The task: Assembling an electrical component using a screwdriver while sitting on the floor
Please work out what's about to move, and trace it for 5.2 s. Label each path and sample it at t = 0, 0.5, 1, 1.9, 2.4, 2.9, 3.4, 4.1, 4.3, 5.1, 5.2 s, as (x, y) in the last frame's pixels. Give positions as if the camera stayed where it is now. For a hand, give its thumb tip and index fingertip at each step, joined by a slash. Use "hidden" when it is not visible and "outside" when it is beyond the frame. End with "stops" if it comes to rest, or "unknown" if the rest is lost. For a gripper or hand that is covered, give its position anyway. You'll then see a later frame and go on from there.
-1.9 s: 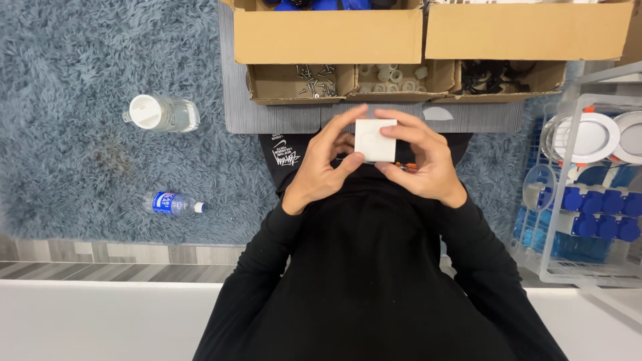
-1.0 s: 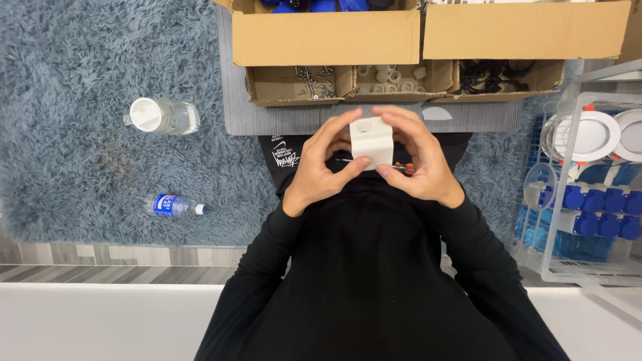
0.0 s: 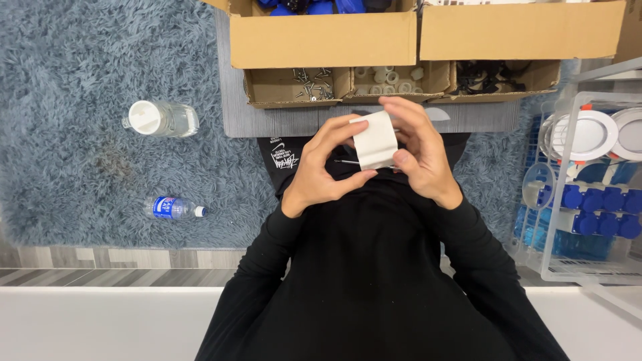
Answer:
white socket with blue cap: hidden hidden hidden hidden hidden hidden hidden (588, 228) (634, 210) (381, 140) (380, 138)
left hand: (376, 174)/(365, 121) (367, 164)/(356, 107) (374, 173)/(365, 122) (373, 168)/(360, 110) (372, 160)/(359, 108) (369, 156)/(363, 114) (373, 144)/(373, 127) (376, 146)/(376, 133) (376, 146)/(378, 132) (375, 140)/(379, 124) (370, 136)/(378, 123)
right hand: (396, 153)/(386, 105) (380, 159)/(380, 125) (395, 156)/(386, 103) (386, 161)/(388, 113) unknown

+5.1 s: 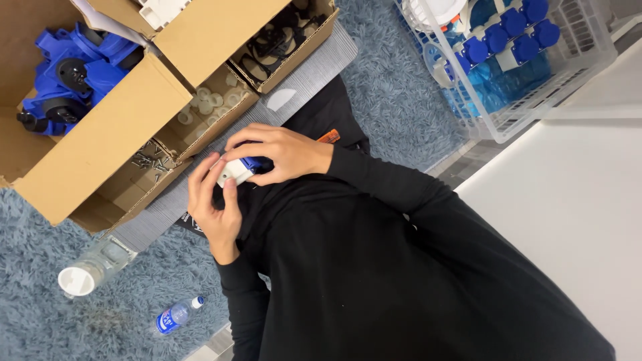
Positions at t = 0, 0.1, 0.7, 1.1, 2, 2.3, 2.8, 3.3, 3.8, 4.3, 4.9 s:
white socket with blue cap: (240, 169) (238, 168) (235, 167) (236, 166) (234, 165) (236, 164) (235, 164) (232, 163) (224, 168) stops
orange-handled screwdriver: (329, 137) (329, 137) (329, 137) (329, 137) (329, 137) (329, 137) (329, 137) (329, 137) (329, 137) (329, 137) (298, 160)
white cable gland nut: (227, 176) (225, 174) (216, 175) (220, 175) (216, 173) (219, 172) (219, 173) (210, 175) (165, 193) hidden hidden
left hand: (230, 177)/(222, 160) (225, 177)/(221, 160) (237, 162)/(215, 178) (221, 173)/(217, 158) (232, 165)/(206, 170) (225, 174)/(220, 165) (237, 166)/(212, 160) (219, 169)/(207, 165) (162, 193)/(160, 176) (192, 161)/(180, 165) (242, 169)/(219, 155)
right hand: (245, 177)/(224, 158) (241, 176)/(221, 158) (239, 177)/(219, 156) (239, 177)/(219, 156) (240, 176)/(220, 155) (238, 177)/(220, 154) (239, 177)/(219, 156) (238, 176)/(219, 154) (233, 181)/(213, 159) (233, 179)/(211, 158) (306, 162)/(301, 153)

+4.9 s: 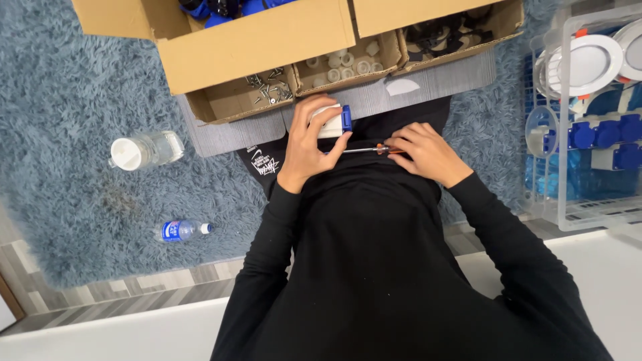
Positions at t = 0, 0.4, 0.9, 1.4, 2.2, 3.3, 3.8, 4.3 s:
orange-handled screwdriver: (379, 149) (410, 137) (439, 124) (438, 125) (436, 124) (433, 121) stops
right hand: (389, 155)/(389, 145) (423, 146)/(422, 137) (473, 123)/(469, 114) (469, 116)/(461, 117) (464, 114)/(460, 113) (459, 103)/(453, 105) (461, 100)/(452, 110) (461, 105)/(451, 103)

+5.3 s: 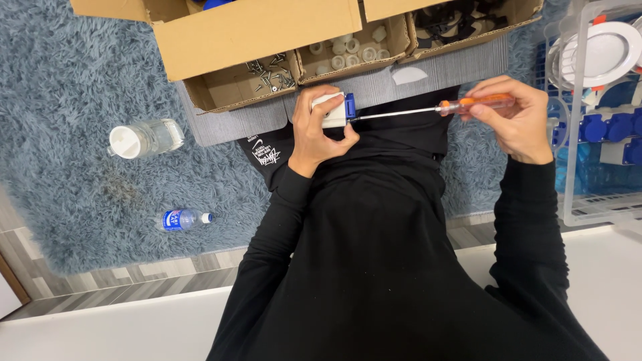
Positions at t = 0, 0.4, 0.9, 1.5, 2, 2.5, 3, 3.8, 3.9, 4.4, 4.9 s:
orange-handled screwdriver: (440, 108) (442, 112) (443, 112) (444, 111) (445, 107) (455, 110) (466, 102) (457, 94) (456, 96) (456, 103) (449, 109)
left hand: (346, 120)/(340, 98) (346, 120)/(340, 97) (348, 120)/(340, 96) (348, 120)/(341, 96) (349, 119)/(340, 97) (353, 115)/(347, 98) (290, 91)/(289, 85) (353, 128)/(333, 87) (347, 123)/(335, 88) (343, 123)/(343, 108) (348, 119)/(343, 108)
right hand: (471, 110)/(473, 99) (472, 99)/(471, 97) (475, 93)/(468, 97) (472, 97)/(470, 97) (472, 114)/(476, 95) (491, 108)/(485, 98) (511, 104)/(503, 90) (502, 95)/(500, 84) (501, 96)/(497, 84) (499, 98)/(494, 90) (489, 103)/(483, 96)

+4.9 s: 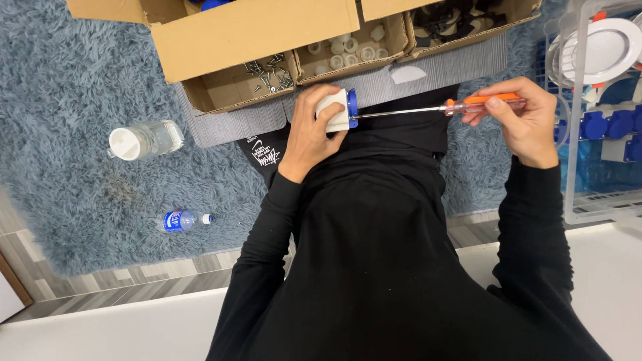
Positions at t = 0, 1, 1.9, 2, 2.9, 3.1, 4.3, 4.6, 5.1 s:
left hand: (345, 118)/(340, 107) (359, 122)/(351, 99) (359, 121)/(353, 99) (359, 121)/(353, 99) (352, 123)/(353, 99) (352, 122)/(353, 99) stops
right hand: (486, 101)/(481, 94) (478, 100)/(466, 89) (470, 105)/(470, 97) (469, 111)/(475, 99) (471, 97)/(464, 94) (470, 107)/(473, 95) (473, 116)/(475, 93) (474, 108)/(475, 99) (476, 98)/(474, 101)

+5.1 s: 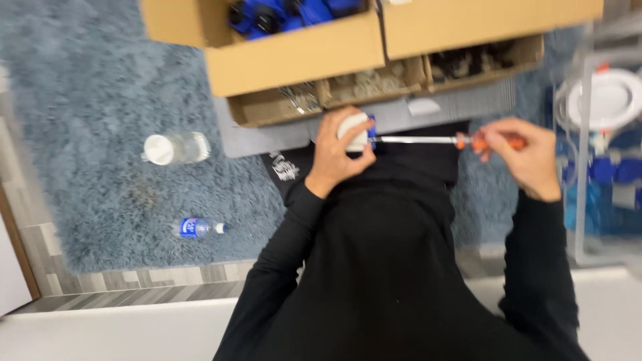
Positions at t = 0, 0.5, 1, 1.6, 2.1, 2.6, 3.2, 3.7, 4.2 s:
white socket with blue cap: (357, 132) (352, 138) (340, 143) (346, 138) (356, 135) (358, 131) (357, 132) (361, 133) (363, 133)
orange-handled screwdriver: (457, 140) (464, 139) (471, 136) (467, 134) (475, 136) (466, 140) (461, 138) (455, 142) (456, 141)
left hand: (367, 143)/(371, 122) (370, 141)/(373, 131) (312, 115)/(310, 112) (357, 151)/(345, 137) (365, 150)/(358, 117) (361, 135)/(363, 134) (371, 141)/(368, 135) (372, 142)/(375, 134) (371, 142)/(379, 132)
right hand: (486, 132)/(484, 135) (495, 144)/(497, 137) (506, 143)/(507, 134) (503, 144)/(506, 133) (531, 127)/(525, 127) (515, 132)/(513, 128) (510, 130)/(506, 128) (484, 150)/(489, 141) (485, 140)/(487, 130)

